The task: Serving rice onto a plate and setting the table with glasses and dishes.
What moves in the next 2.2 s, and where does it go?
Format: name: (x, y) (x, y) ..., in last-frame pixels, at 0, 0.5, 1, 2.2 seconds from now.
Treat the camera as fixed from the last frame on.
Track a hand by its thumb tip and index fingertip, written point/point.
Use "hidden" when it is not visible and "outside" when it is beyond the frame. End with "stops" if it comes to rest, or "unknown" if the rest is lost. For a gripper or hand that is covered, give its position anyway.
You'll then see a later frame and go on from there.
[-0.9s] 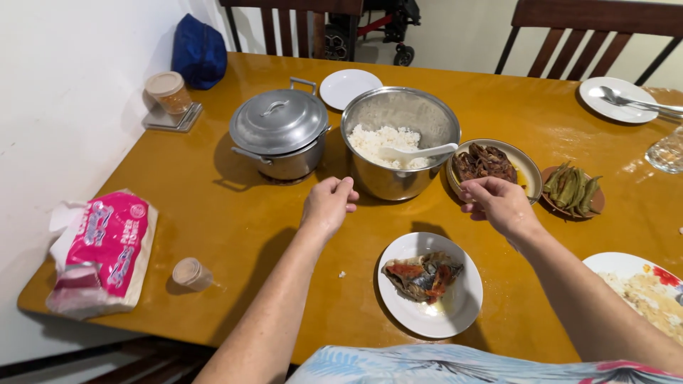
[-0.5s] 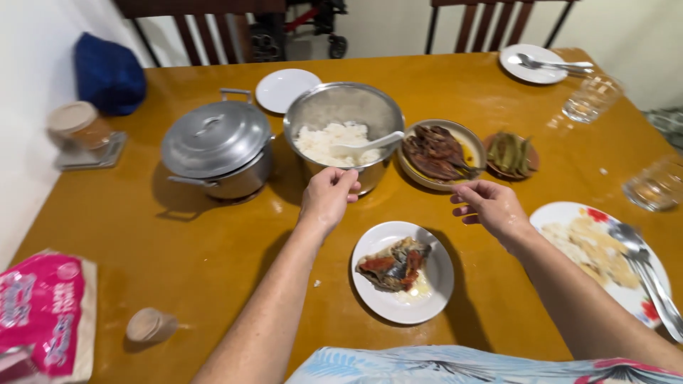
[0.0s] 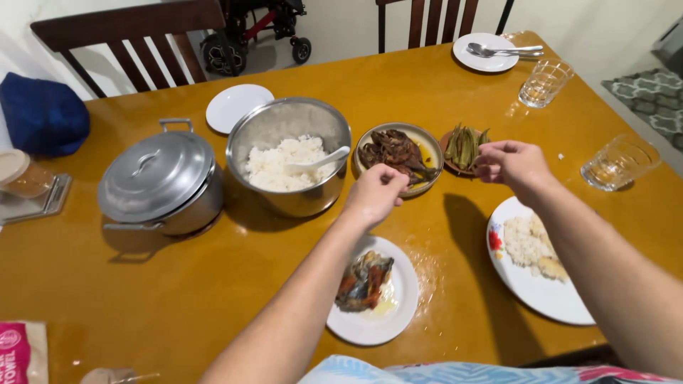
left hand: (403, 177)/(399, 182) (434, 144)/(430, 147) (451, 118)/(446, 126) (469, 174)/(466, 189)
right hand: (486, 150)/(482, 151) (495, 99)/(489, 101) (492, 92)/(485, 93) (544, 150)/(526, 151)

